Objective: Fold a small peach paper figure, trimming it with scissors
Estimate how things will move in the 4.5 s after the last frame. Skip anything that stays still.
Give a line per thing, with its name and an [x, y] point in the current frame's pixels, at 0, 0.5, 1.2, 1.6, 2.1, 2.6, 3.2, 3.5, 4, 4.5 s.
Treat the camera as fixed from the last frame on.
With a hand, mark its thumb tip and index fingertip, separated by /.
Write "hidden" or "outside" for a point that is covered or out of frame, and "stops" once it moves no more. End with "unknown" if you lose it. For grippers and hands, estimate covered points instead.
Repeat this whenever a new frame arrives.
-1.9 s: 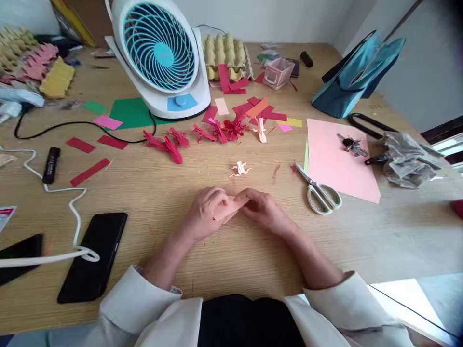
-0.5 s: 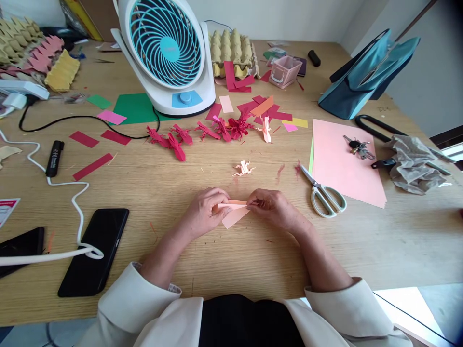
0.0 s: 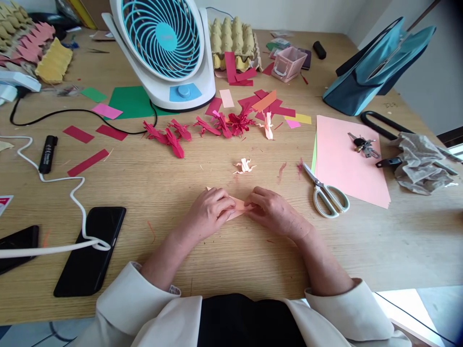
left hand: [231, 208]/[235, 209] [234, 209]/[243, 210] [225, 201]/[225, 209] [224, 202]/[224, 207] [224, 200]/[224, 207] [225, 201]/[223, 206] [224, 201]/[227, 203] [226, 218]/[236, 207] [224, 222]/[235, 209] [224, 224]/[237, 207]
right hand: [249, 209]/[247, 209] [249, 208]/[247, 212] [247, 206]/[252, 210] [245, 205]/[252, 209] [245, 204]/[252, 209] [244, 204]/[242, 206] [244, 205]/[233, 206] [244, 205]/[235, 208] [243, 205]/[235, 207] [252, 203]/[244, 208]

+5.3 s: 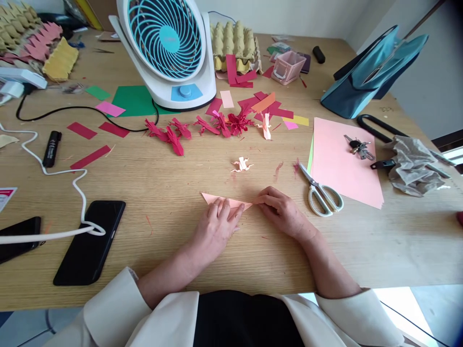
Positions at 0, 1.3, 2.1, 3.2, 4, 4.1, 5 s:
folded peach paper triangle: [231, 203] [224, 202] [220, 201] [219, 201] [240, 207] stops
left hand: [235, 225]/[243, 204] [239, 228]/[243, 205] [241, 229]/[245, 205] [243, 228]/[247, 202] [246, 207]/[238, 204] stops
right hand: [262, 204]/[251, 205] [254, 202]/[254, 207] [260, 205]/[255, 209] [259, 203]/[252, 206] [251, 205]/[252, 206] stops

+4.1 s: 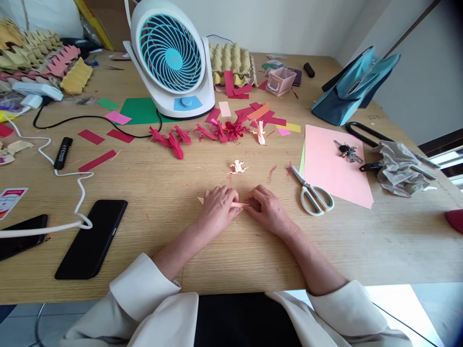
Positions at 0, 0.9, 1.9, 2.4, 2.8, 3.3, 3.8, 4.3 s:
folded peach paper triangle: [237, 206] [235, 207] [232, 212] [231, 212] [232, 220] [233, 224] [235, 228] [231, 201]
left hand: [241, 207]/[235, 204] [242, 208]/[239, 209] [238, 206]/[231, 210] [228, 204]/[226, 207] [231, 210]/[229, 215] [234, 213]/[232, 219] [233, 217]/[230, 222] [243, 207]/[237, 200]
right hand: [245, 205]/[246, 204] [244, 205]/[248, 209] [246, 205]/[247, 210] [251, 200]/[257, 208] [243, 211]/[248, 214] [239, 214]/[245, 217] [240, 218]/[245, 223] [242, 204]/[248, 210]

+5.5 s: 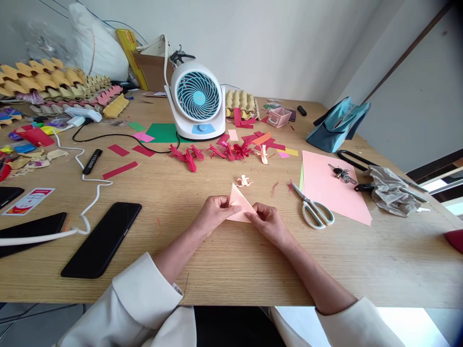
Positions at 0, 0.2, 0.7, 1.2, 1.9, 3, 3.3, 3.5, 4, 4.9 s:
folded peach paper triangle: [240, 205] [235, 202] [233, 197] [233, 195] [230, 195] [245, 200] [249, 202] [253, 203] [257, 211] [245, 202]
left hand: [244, 208]/[236, 212] [238, 202]/[232, 206] [231, 193]/[224, 204] [231, 192]/[228, 199] [231, 191]/[222, 199] [240, 201]/[234, 205] [244, 205]/[241, 206] [244, 205]/[242, 201] [245, 212]/[250, 203] [240, 203]/[235, 203]
right hand: [245, 213]/[253, 220] [247, 212]/[255, 219] [249, 210]/[255, 219] [253, 207]/[256, 216] [252, 208]/[253, 215] [262, 200]/[267, 211] [255, 207]/[257, 209] [256, 205]/[257, 207] [257, 209]/[252, 208] [254, 208]/[258, 197]

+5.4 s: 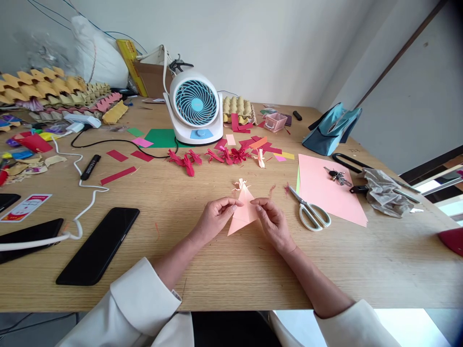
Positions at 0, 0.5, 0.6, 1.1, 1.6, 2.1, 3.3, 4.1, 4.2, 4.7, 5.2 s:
left hand: [237, 206]/[243, 206] [235, 206]/[237, 209] [237, 208]/[240, 212] [239, 210]/[241, 213] [239, 209]/[237, 215] [237, 212]/[238, 215] [241, 210]/[241, 211] [242, 205]/[239, 211] [244, 208]/[241, 211] [249, 215]/[247, 213] [248, 217]/[244, 212]
right hand: [258, 207]/[251, 205] [253, 215]/[251, 203] [250, 215]/[251, 209] [249, 212]/[253, 219] [243, 215]/[249, 220] [245, 213]/[252, 217] [251, 209]/[252, 211] [250, 211]/[250, 217] [251, 210]/[250, 217] [250, 211]/[252, 203] [250, 211]/[252, 204]

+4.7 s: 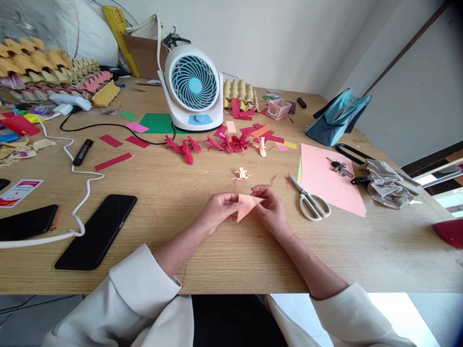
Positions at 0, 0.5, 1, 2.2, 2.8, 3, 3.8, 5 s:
folded peach paper triangle: [247, 204] [246, 204] [241, 194] [245, 193] [244, 195] [240, 192] [245, 195] [247, 196]
left hand: [250, 204]/[247, 202] [248, 206]/[244, 201] [242, 196]/[237, 193] [246, 199]/[235, 206] [244, 199]/[236, 204] [241, 195]/[231, 202] [241, 196]/[239, 201] [243, 198]/[238, 207]
right hand: [251, 200]/[253, 192] [251, 200]/[253, 193] [244, 201]/[244, 208] [239, 207]/[244, 214] [237, 207]/[245, 215] [243, 201]/[243, 214] [238, 207]/[247, 214] [239, 206]/[247, 216]

